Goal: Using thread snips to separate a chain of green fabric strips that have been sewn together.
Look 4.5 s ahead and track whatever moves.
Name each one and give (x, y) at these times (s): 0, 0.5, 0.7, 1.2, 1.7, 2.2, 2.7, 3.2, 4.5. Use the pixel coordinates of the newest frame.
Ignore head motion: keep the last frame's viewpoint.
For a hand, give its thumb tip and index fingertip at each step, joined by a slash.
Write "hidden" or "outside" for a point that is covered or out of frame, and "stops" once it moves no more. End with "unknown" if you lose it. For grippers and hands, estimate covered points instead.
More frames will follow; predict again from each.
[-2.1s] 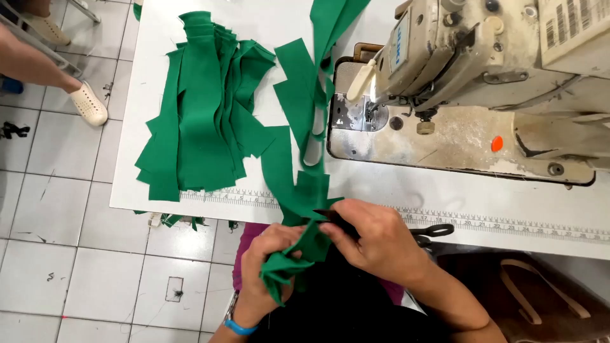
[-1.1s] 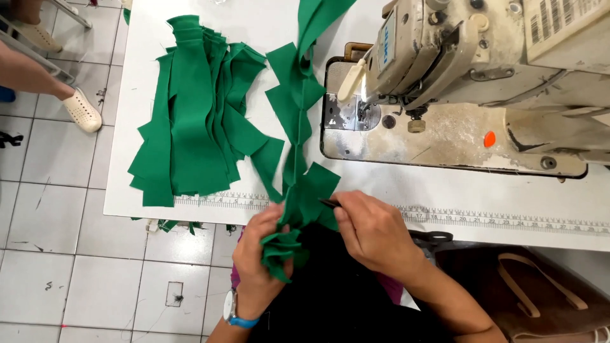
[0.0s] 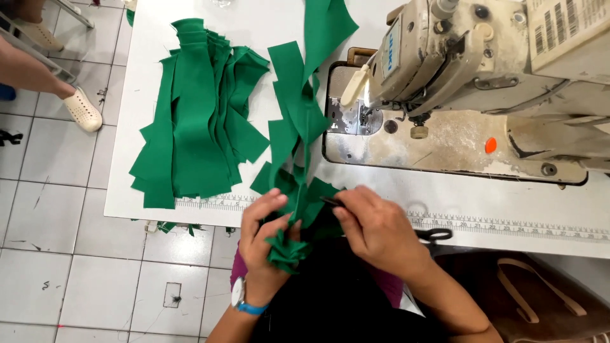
black scissors: (383, 223) (376, 222) (377, 227) (376, 228) (385, 222) (362, 222) (363, 217) (365, 227) (370, 222)
chain of sewn green fabric strips: (301, 124) (301, 124) (301, 125) (301, 120) (306, 127) (290, 118) (300, 117) (304, 114) (310, 110)
bunch of green fabric strips: (286, 251) (284, 238) (296, 229) (303, 238) (266, 233) (275, 283) (257, 252) (274, 247) (290, 251)
left hand: (295, 220)/(293, 215) (310, 226)/(284, 198) (305, 217)/(307, 195) (306, 219)/(303, 212) (289, 218)/(287, 214) (291, 243)/(286, 239) (282, 227)/(278, 223) (298, 230)/(293, 226) (308, 228)/(301, 226)
right hand: (337, 211)/(337, 205) (322, 213)/(325, 207) (324, 215)/(327, 209) (329, 214)/(328, 209) (349, 211)/(338, 203) (311, 225)/(318, 214) (309, 212)/(316, 204) (312, 221)/(316, 218) (320, 217)/(324, 212)

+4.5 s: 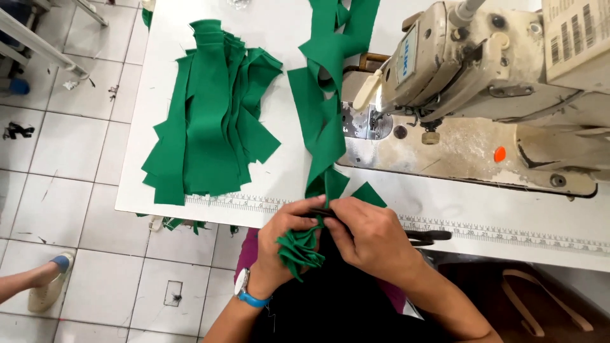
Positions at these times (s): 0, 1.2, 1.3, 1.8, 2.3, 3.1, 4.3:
black scissors: (379, 226) (375, 240) (372, 246) (368, 254) (351, 266) (365, 245) (375, 233)
chain of sewn green fabric strips: (324, 114) (331, 105) (330, 107) (308, 131) (312, 144) (311, 135) (317, 124)
bunch of green fabric strips: (300, 251) (202, 129) stops
bunch of green fabric strips: hidden hidden hidden hidden hidden (286, 249) (297, 234)
left hand: (318, 229)/(311, 227) (315, 199)/(312, 224) (323, 218)/(319, 232) (281, 231)/(283, 236) (291, 261)/(290, 238) (301, 246)/(286, 202) (303, 223)/(315, 199)
right hand: (330, 219)/(333, 215) (337, 241)/(334, 242) (338, 250)/(330, 252) (329, 269)/(319, 264) (316, 284)/(302, 283) (310, 245)/(314, 240) (323, 231)/(327, 224)

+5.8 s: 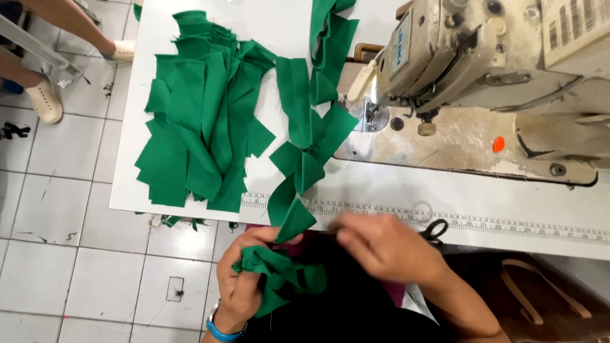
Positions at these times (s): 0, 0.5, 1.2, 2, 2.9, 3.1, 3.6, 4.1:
black scissors: (391, 233) (376, 224) (366, 229) (364, 249) (368, 230) (373, 226) (376, 226) (381, 222)
chain of sewn green fabric strips: (313, 129) (322, 127) (320, 121) (327, 119) (313, 129) (309, 133) (300, 137) (304, 136)
bunch of green fabric strips: (272, 274) (296, 237) (303, 272) (207, 122) stops
bunch of green fabric strips: hidden hidden hidden hidden (288, 252) (296, 238) (290, 231) (298, 229)
left hand: (255, 259)/(273, 259) (299, 224)/(285, 198) (308, 267)/(312, 262) (324, 220)/(319, 229) (282, 199)/(326, 210) (296, 209)/(306, 217) (281, 191)/(290, 190) (292, 188)/(305, 187)
right hand: (339, 237)/(328, 232) (321, 220)/(323, 214) (322, 251)/(302, 216) (317, 260)/(310, 255) (309, 233)/(313, 227) (323, 226)/(324, 223) (314, 236)/(317, 233) (315, 230)/(319, 229)

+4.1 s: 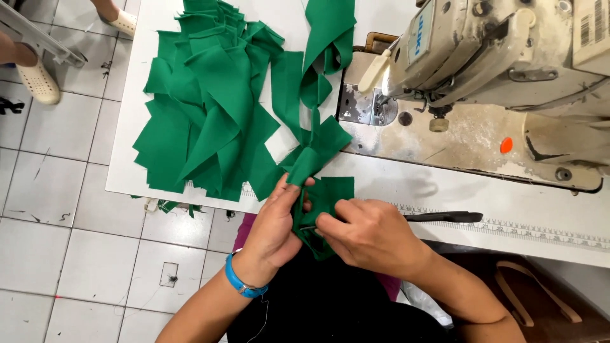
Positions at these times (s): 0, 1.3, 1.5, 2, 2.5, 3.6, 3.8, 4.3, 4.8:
black scissors: (391, 221) (373, 233) (372, 234) (360, 216) (361, 214) (377, 223) (379, 224) (390, 227) (388, 225)
chain of sewn green fabric strips: (315, 129) (311, 107) (305, 108) (279, 113) (304, 114) (310, 116) (307, 115) (335, 103) (329, 117)
bunch of green fabric strips: (303, 224) (316, 233) (307, 235) (243, 238) (284, 236) (291, 231) (296, 234) (306, 221) (306, 216)
left hand: (299, 182)/(312, 181) (296, 187)/(297, 192) (289, 190)/(287, 206) (256, 238)/(249, 250) (284, 208)/(268, 194) (303, 228)/(287, 214) (308, 232)/(288, 207) (310, 218)/(312, 208) (309, 215)/(310, 206)
right hand: (322, 226)/(326, 225) (315, 231)/(319, 226) (316, 235)/(321, 230) (306, 216)/(311, 207) (307, 211)/(308, 206) (317, 218)/(322, 214) (318, 221)/(322, 215) (329, 218)/(333, 213) (329, 215)/(333, 209)

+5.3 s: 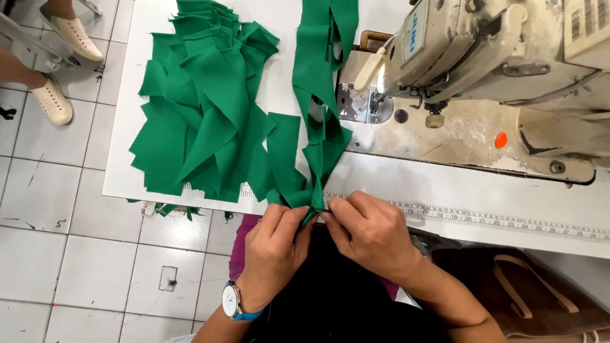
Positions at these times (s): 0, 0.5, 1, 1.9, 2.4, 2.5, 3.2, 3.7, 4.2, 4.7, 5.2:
black scissors: (379, 227) (382, 233) (370, 211) (383, 223) (381, 228) (371, 231) (378, 226) (377, 220) (389, 226) (378, 216) (385, 224)
chain of sewn green fabric strips: (319, 114) (318, 111) (314, 87) (329, 92) (302, 121) (302, 117) (309, 110) (313, 110) (312, 111) (315, 121) (327, 119)
bunch of green fabric strips: (300, 214) (300, 215) (267, 239) (195, 116) stops
bunch of green fabric strips: hidden hidden hidden hidden hidden (280, 253) (297, 229) (303, 239) (311, 232) (295, 244) (310, 230)
left hand: (310, 213)/(304, 210) (313, 216)/(302, 219) (258, 254)/(269, 236) (335, 183)/(311, 206) (267, 236)/(266, 228) (266, 242)/(267, 231) (288, 222)/(306, 211) (294, 244)/(312, 237) (307, 231)/(315, 222) (297, 249)/(285, 242) (304, 224)/(313, 213)
right hand: (327, 209)/(335, 208) (331, 214)/(337, 212) (328, 222)/(318, 212) (351, 227)/(321, 207) (336, 233)/(334, 231) (315, 233)/(324, 231) (317, 227)/(320, 219) (319, 218)/(324, 211) (324, 214)/(332, 211) (319, 213)/(325, 207) (324, 228)/(330, 220)

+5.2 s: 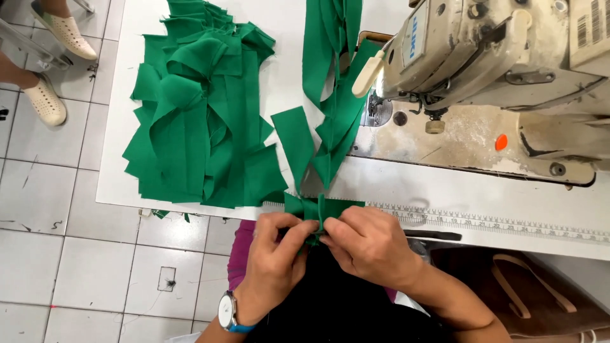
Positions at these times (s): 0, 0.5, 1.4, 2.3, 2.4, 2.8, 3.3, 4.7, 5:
black scissors: (385, 232) (397, 226) (400, 228) (395, 220) (401, 223) (392, 240) (366, 242) (362, 253) (360, 257)
chain of sewn green fabric strips: (326, 124) (326, 128) (340, 109) (335, 105) (339, 102) (330, 112) (322, 100) (325, 106) (324, 111)
bunch of green fabric strips: (309, 236) (307, 256) (323, 241) (320, 249) (324, 246) (323, 259) (281, 296) (212, 96) (187, 96)
left hand: (303, 231)/(312, 220) (292, 257)/(311, 256) (321, 248)/(332, 245) (325, 248)/(311, 215) (327, 243)/(336, 189) (322, 259)/(333, 228) (271, 326)/(288, 311) (291, 98)/(273, 72) (225, 88)/(227, 84)
right hand: (323, 235)/(330, 227) (340, 222)/(341, 217) (343, 223)/(342, 220) (342, 219)/(341, 213) (341, 233)/(340, 225) (345, 245)/(332, 239) (319, 243)/(309, 241) (318, 258)/(303, 255) (319, 258)/(305, 256)

